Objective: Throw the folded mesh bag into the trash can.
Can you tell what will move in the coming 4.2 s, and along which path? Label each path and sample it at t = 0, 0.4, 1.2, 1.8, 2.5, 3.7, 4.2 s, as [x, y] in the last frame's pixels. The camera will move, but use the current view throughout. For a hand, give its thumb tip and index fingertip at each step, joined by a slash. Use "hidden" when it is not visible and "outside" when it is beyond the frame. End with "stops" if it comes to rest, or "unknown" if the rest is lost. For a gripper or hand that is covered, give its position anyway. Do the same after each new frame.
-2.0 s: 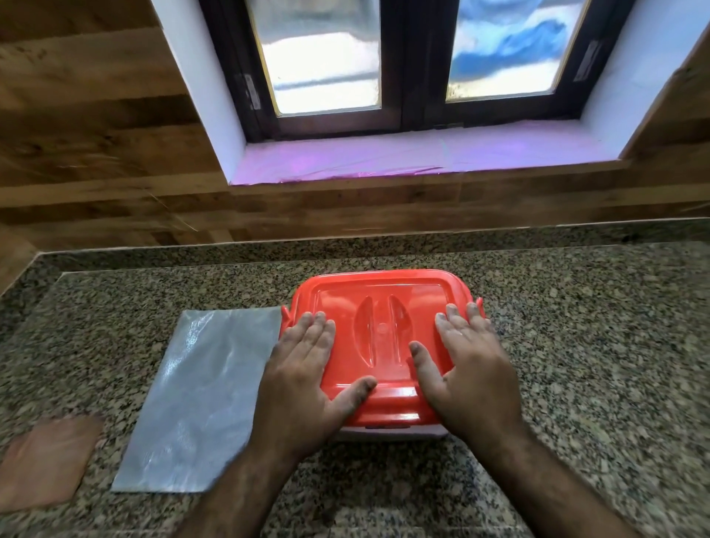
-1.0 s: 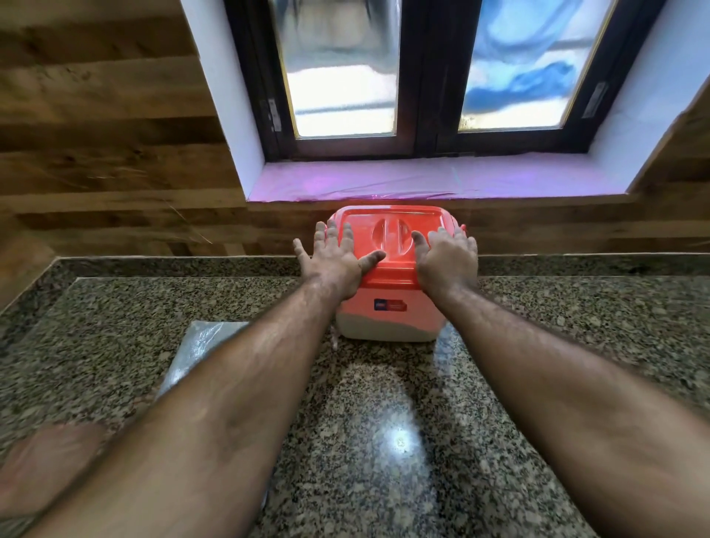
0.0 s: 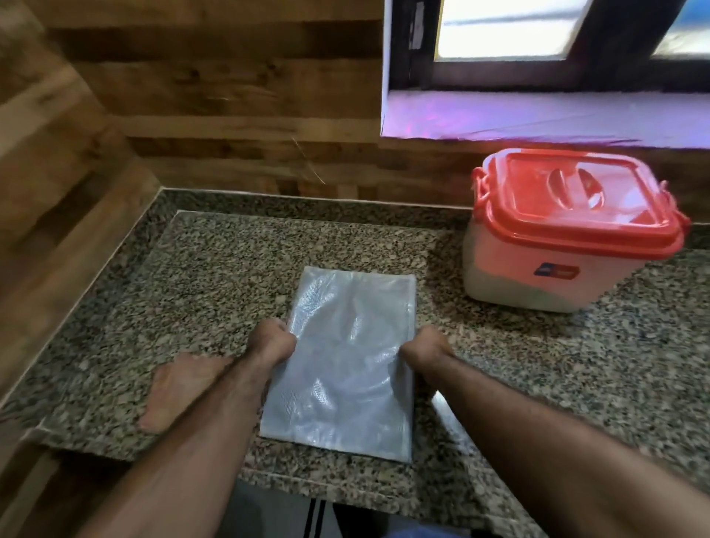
white woven mesh bag: [347, 358] [340, 346] [340, 377] [327, 356] [346, 350] outside outside
left hand: [291, 346]/[290, 344] [285, 345]/[290, 335] [334, 342]/[338, 323] [326, 321]/[335, 316] [307, 335]/[314, 324] outside outside
right hand: [402, 353]/[410, 347] [421, 349]/[414, 341] [418, 348]/[406, 350] [400, 330]/[438, 313] [389, 335]/[377, 321] outside outside

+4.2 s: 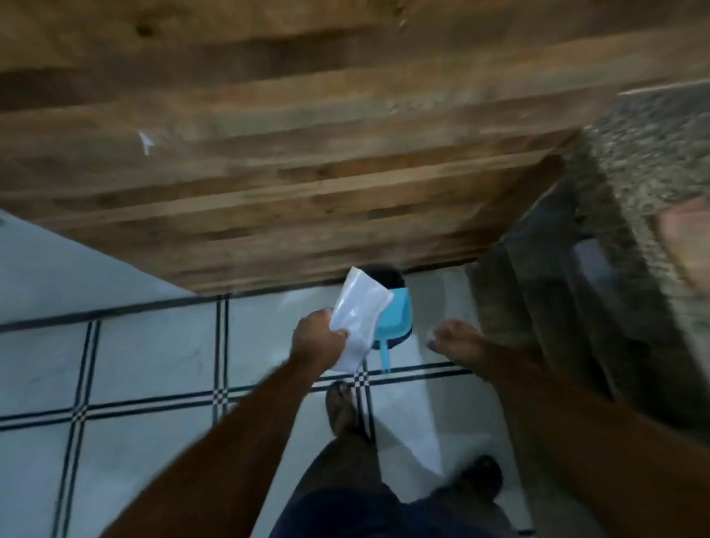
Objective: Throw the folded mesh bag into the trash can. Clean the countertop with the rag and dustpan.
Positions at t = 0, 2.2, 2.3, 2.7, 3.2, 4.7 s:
white woven mesh bag: [357, 317] hidden [384, 317] [384, 317] [384, 317] hidden
orange rag: [688, 238] [688, 238] [688, 238] [688, 238] [688, 238] outside
blue plastic dustpan: [390, 316] [454, 314] [458, 302] [552, 217] outside outside
right hand: [427, 340]/[436, 336] [454, 343]/[452, 361] [461, 330]/[457, 355] [528, 269]/[523, 299] outside outside

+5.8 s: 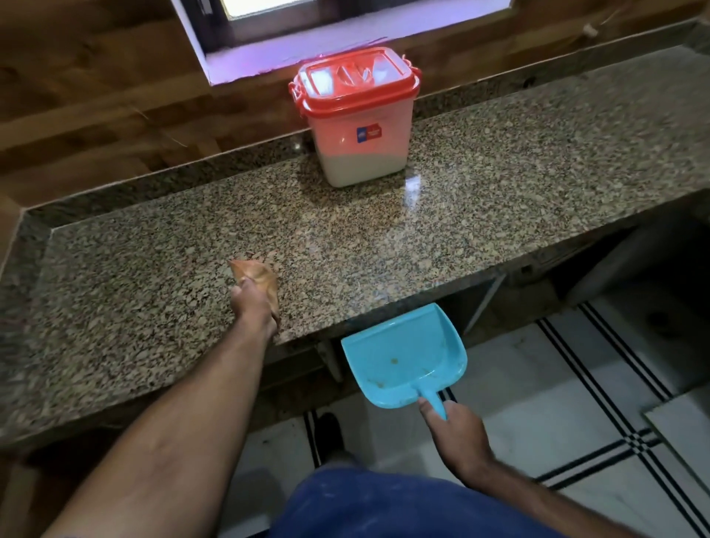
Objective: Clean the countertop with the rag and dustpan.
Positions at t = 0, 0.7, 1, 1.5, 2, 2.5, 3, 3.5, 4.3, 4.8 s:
orange rag: [256, 283] [303, 299] [325, 255] [345, 270] [379, 274] [424, 270] [440, 250] [504, 224] [456, 252] [516, 247]
blue plastic dustpan: [405, 357] [361, 339] [355, 325] [354, 316] [378, 320] [444, 318] [464, 274] [518, 253] [557, 261] [573, 275]
left hand: [244, 284]/[256, 283] [320, 304]/[323, 294] [312, 247]/[320, 229] [332, 273]/[345, 256] [362, 271]/[374, 264] [418, 272]/[426, 255] [427, 249]/[442, 243] [483, 222]/[487, 219] [464, 242]/[469, 252] [504, 246]/[505, 247]
right hand: [423, 397]/[442, 430] [391, 378]/[404, 410] [394, 370]/[407, 401] [397, 366]/[408, 395] [405, 363]/[419, 392] [445, 349]/[459, 378] [463, 327]/[475, 353] [498, 315]/[515, 338] [520, 308]/[533, 330] [526, 316]/[546, 335]

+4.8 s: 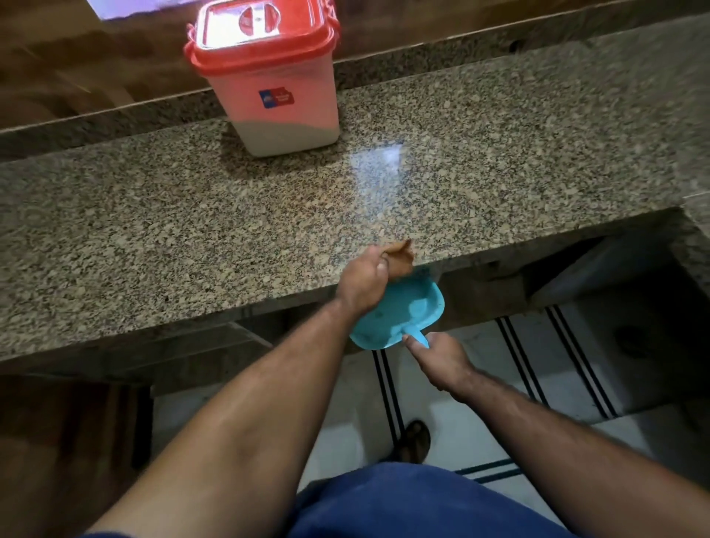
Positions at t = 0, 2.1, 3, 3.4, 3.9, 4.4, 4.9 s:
orange rag: [395, 258] outside outside outside outside [19, 415] [35, 311]
blue plastic dustpan: [398, 313] outside [164, 525] [189, 518] stops
left hand: [384, 255]/[394, 255] outside outside outside outside [14, 439]/[1, 430] outside
right hand: [406, 333]/[423, 358] [122, 537]/[142, 533] outside/[209, 507] outside/[210, 511] outside [21, 428]/[5, 408] [52, 303]/[69, 291]

